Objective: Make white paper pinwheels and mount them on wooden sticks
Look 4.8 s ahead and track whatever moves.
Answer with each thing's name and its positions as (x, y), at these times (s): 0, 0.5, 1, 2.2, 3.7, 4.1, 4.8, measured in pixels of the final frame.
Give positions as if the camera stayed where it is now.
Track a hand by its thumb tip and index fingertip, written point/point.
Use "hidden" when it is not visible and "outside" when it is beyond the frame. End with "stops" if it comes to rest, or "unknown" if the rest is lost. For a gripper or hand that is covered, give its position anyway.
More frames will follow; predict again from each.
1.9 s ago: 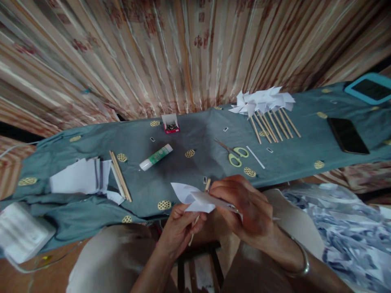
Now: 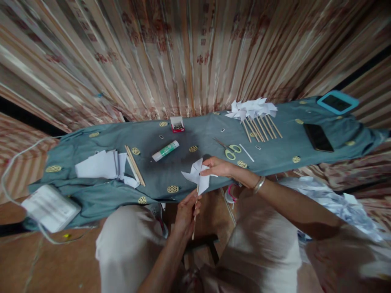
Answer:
white paper pinwheel: (198, 175) (198, 178) (199, 178) (197, 179) (197, 137) (199, 132) (195, 129)
wooden stick: (195, 207) (197, 209) (199, 209) (200, 208) (191, 165) (195, 159) (193, 156)
left hand: (201, 195)/(200, 192) (202, 196)/(200, 195) (204, 196)/(203, 196) (201, 196)/(204, 195) (198, 166)/(196, 165) (199, 158)/(199, 157) (198, 158)/(197, 155)
right hand: (198, 178)/(200, 176) (200, 177)/(199, 175) (201, 176)/(200, 176) (201, 177)/(202, 177) (207, 132)/(208, 135) (210, 132)/(211, 137) (201, 139)/(204, 144)

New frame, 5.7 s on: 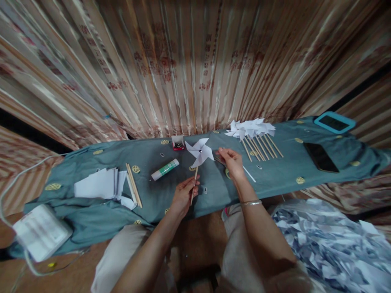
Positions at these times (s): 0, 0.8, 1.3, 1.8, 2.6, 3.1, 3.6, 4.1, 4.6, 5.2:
right hand: (218, 148)/(218, 155) (210, 153)/(213, 158) (205, 155)/(208, 160) (204, 157)/(205, 162) (218, 145)/(216, 151) (213, 150)/(215, 155) (210, 153)/(214, 159) (207, 155)/(210, 159) (204, 157)/(207, 159) (200, 160)/(204, 161)

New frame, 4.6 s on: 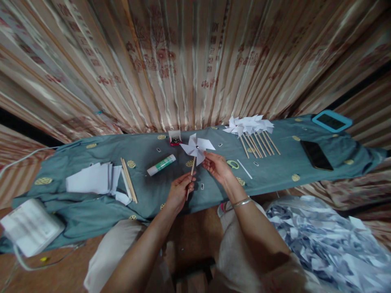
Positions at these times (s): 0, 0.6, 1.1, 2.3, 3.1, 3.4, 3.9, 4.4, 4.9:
right hand: (201, 153)/(204, 155) (197, 156)/(201, 157) (205, 148)/(205, 153) (204, 150)/(208, 155) (200, 153)/(204, 157) (198, 153)/(201, 157) (197, 154)/(198, 158) (215, 145)/(216, 151) (213, 141)/(216, 146)

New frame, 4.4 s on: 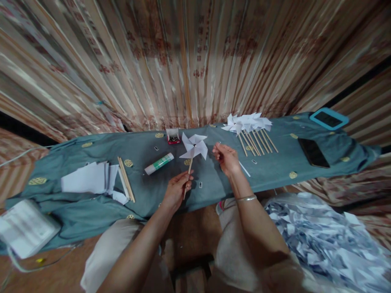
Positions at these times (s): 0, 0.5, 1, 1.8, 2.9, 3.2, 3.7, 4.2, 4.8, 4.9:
white paper pinwheel: (194, 146) (202, 149) (202, 150) (200, 149) (196, 146) (195, 145) (194, 145) (192, 146) (200, 149) (200, 149)
right hand: (214, 143)/(215, 149) (212, 140)/(214, 144) (212, 139)/(215, 144) (214, 142)/(215, 143) (203, 149)/(207, 153) (201, 150)/(206, 154) (198, 151)/(200, 156) (200, 152)/(202, 162) (209, 144)/(211, 149) (207, 145)/(211, 150)

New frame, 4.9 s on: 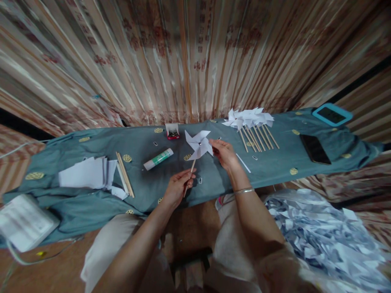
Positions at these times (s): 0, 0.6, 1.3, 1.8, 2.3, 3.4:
white paper pinwheel: (200, 144) (195, 142) (194, 141) (193, 141) (188, 137) (185, 132)
wooden stick: (191, 171) (189, 169) (188, 168) (187, 168) (183, 167) (187, 165)
left hand: (196, 174)/(196, 171) (194, 172)/(194, 169) (193, 171)/(194, 168) (193, 171)/(193, 168) (191, 168)/(191, 165) (185, 166)/(188, 163)
right hand: (208, 140)/(211, 145) (204, 143)/(208, 147) (200, 146)/(205, 150) (197, 148)/(200, 152) (194, 151)/(195, 159) (190, 173)/(193, 177)

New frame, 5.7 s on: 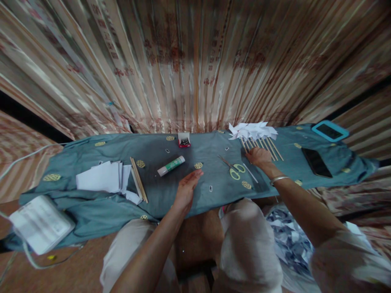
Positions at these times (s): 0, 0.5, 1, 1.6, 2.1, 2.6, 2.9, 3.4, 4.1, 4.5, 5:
left hand: (203, 174)/(202, 171) (202, 174)/(201, 171) (200, 175)/(200, 172) (197, 207)/(196, 215) unknown
right hand: (246, 154)/(253, 153) (246, 154)/(253, 153) (247, 155)/(255, 156) (197, 175)/(196, 179) (196, 177)/(197, 181) stops

